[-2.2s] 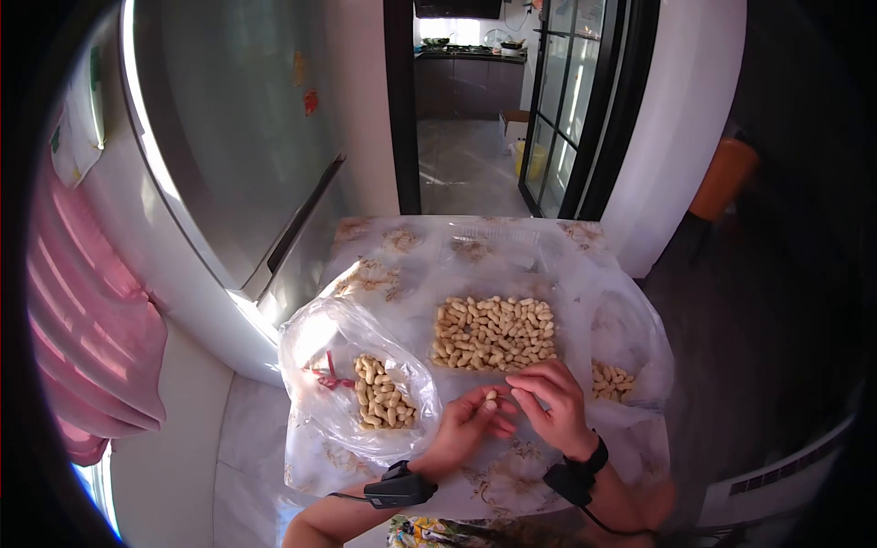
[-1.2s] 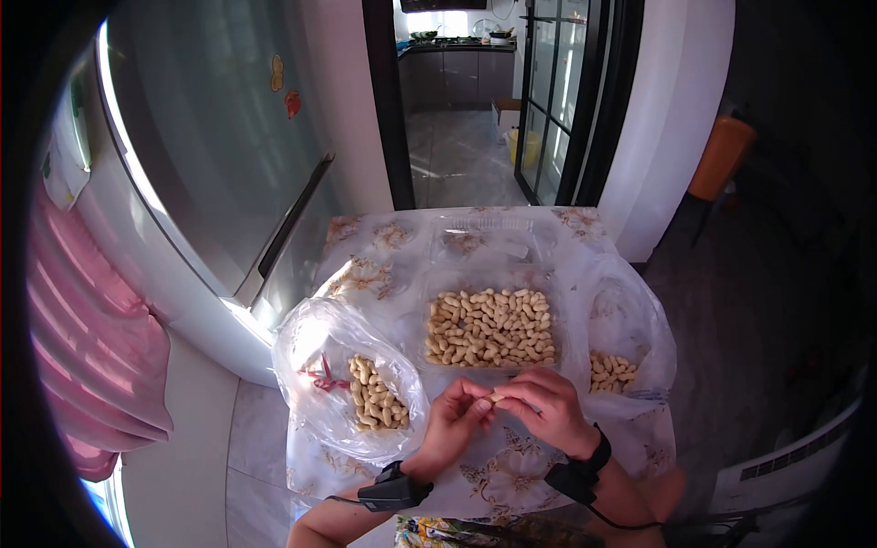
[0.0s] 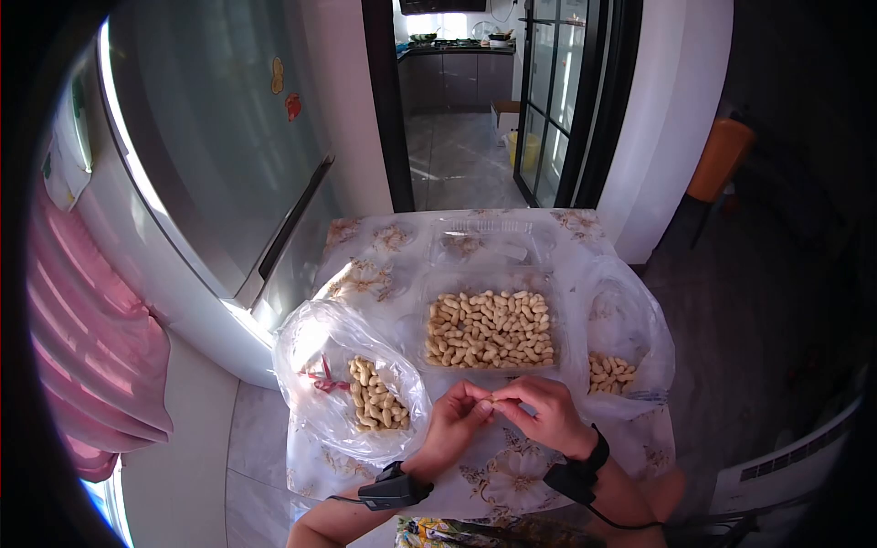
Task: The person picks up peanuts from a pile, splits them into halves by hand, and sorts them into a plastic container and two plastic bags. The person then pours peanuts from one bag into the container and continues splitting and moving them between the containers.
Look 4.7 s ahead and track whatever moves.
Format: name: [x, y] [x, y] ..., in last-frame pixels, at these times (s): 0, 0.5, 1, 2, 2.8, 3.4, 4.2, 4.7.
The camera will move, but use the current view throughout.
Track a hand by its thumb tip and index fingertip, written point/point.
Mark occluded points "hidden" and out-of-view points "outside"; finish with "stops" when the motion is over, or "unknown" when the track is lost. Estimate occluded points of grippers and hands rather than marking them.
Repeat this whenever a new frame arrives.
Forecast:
peanut in shell: [492, 401] [493, 403] [491, 400] [496, 397] [497, 396] [498, 393] [561, 357] hidden
left hand: [489, 401]/[489, 399] [488, 400]/[492, 403] [487, 398]/[489, 398] [485, 396]/[489, 400] stops
right hand: [500, 404]/[501, 398] [498, 407]/[508, 401] [497, 406]/[501, 398] [498, 406]/[503, 393] [499, 405]/[504, 393] [503, 401]/[509, 388] [563, 367]/[575, 356] [603, 358]/[615, 342]

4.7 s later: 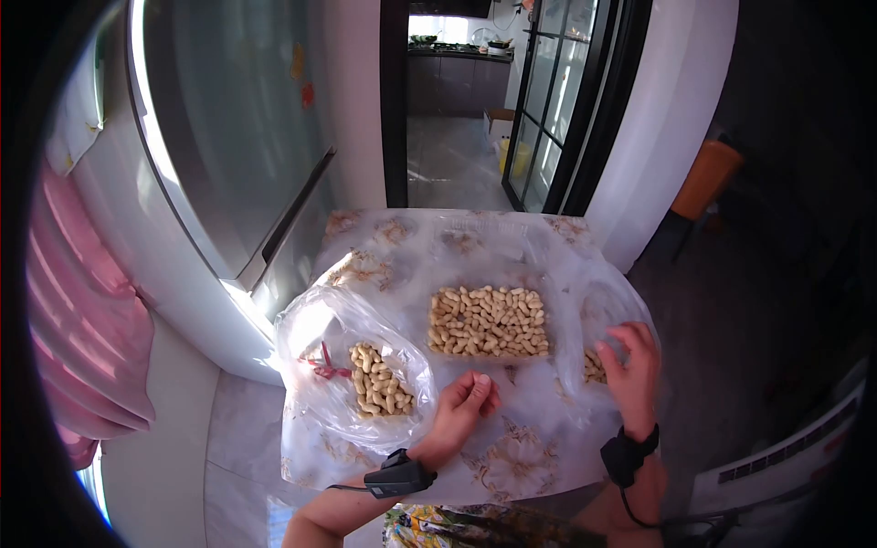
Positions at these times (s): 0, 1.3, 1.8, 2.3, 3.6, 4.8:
handful of peanuts: hidden [490, 324] hidden hidden [486, 417] [480, 399]
left hand: [486, 377]/[495, 393] [487, 378]/[497, 390] [469, 371]/[509, 397] [477, 379]/[506, 409] [489, 386]/[501, 399] [495, 389]/[497, 389]
right hand: [599, 348]/[609, 334] [493, 322]/[493, 320] [479, 380]/[479, 372] [480, 405]/[479, 396] [503, 390]/[499, 378] [498, 390]/[503, 383]

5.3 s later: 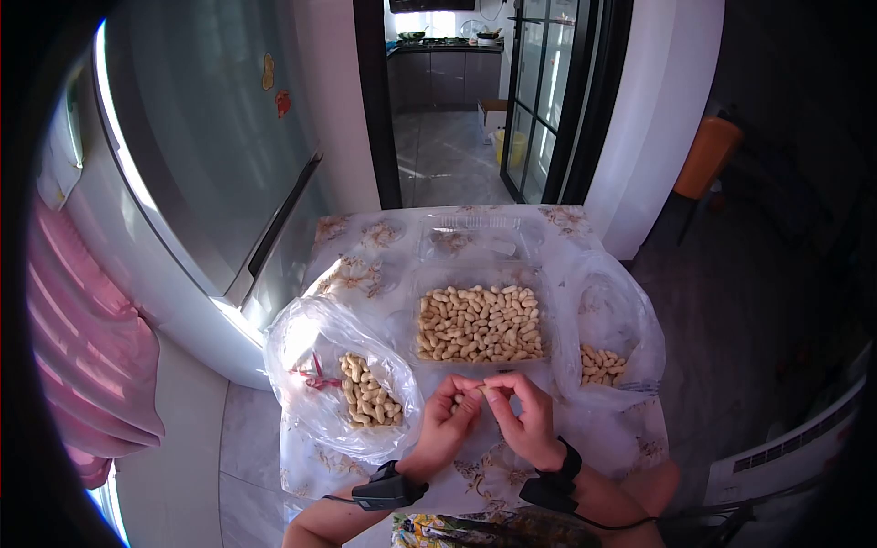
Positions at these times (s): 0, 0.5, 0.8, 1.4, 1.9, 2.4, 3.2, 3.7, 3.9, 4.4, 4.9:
handful of peanuts: [458, 406] [457, 407] [458, 407] [471, 415] [470, 409] [469, 404] [472, 421] [475, 419] [474, 419] hidden hidden
peanut in shell: [481, 388] [482, 391] [481, 389] [485, 386] [465, 398] hidden hidden hidden hidden hidden hidden
left hand: [476, 391]/[480, 390] [474, 390]/[477, 397] [473, 389]/[477, 396] [465, 381]/[482, 405] [483, 397]/[485, 387] [490, 395]/[491, 399] [455, 374]/[486, 384] [473, 381]/[490, 397] stops
right hand: [488, 392]/[491, 382] [482, 398]/[490, 390] [484, 397]/[490, 389] [488, 392]/[493, 380] [468, 405]/[470, 391] [374, 428]/[361, 413] [481, 415]/[478, 401] [493, 396]/[490, 381] [490, 401]/[492, 387] [488, 399]/[497, 392] [486, 402]/[493, 394]

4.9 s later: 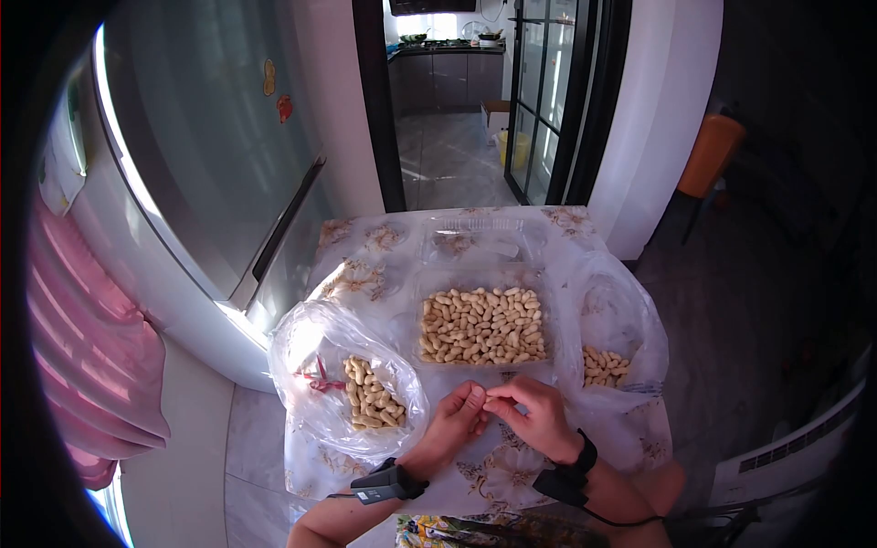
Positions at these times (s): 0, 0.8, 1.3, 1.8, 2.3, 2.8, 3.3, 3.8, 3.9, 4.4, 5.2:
peanut in shell: [486, 397] [490, 398] [493, 394] [491, 393] [490, 397] [491, 397] [491, 386] [424, 423] [369, 438] hidden hidden
left hand: [479, 387]/[488, 402] [485, 393]/[493, 410] [478, 387]/[493, 409] [481, 389]/[492, 407] [485, 391]/[492, 409] [484, 392]/[492, 408] [478, 392]/[490, 399] [476, 393]/[489, 397] [477, 390]/[490, 395] [469, 398]/[476, 389] [464, 378]/[487, 384]
right hand: [488, 404]/[494, 396] [491, 402]/[500, 398] [495, 398]/[501, 392] [494, 397]/[503, 391] [491, 399]/[502, 398] [496, 398]/[502, 396] [499, 391]/[501, 384] [435, 433]/[430, 419] [395, 448]/[376, 432] [441, 412]/[438, 402] [481, 417]/[482, 404]

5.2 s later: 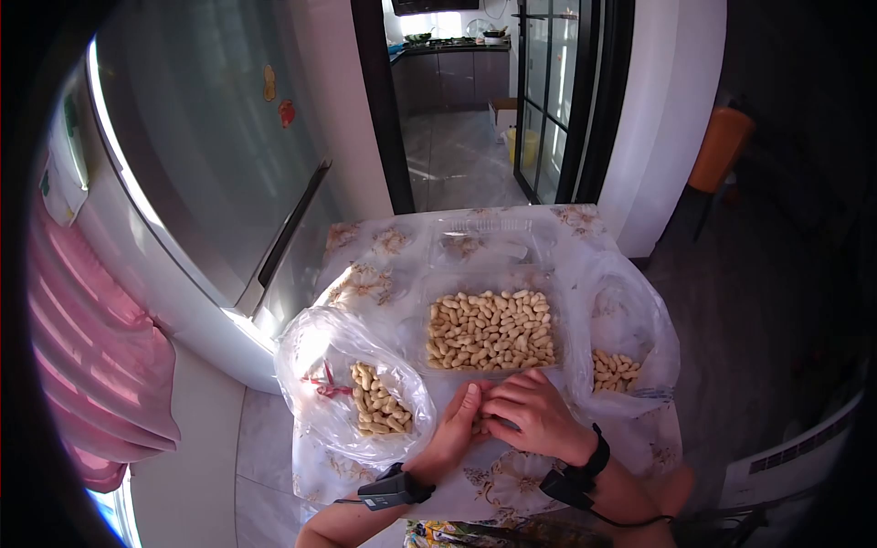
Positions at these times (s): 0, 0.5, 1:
left hand: [471, 384]/[495, 389] [491, 398]/[500, 399] [483, 393]/[495, 405]
right hand: [487, 424]/[488, 411] [501, 399]/[501, 393] [494, 407]/[503, 398]

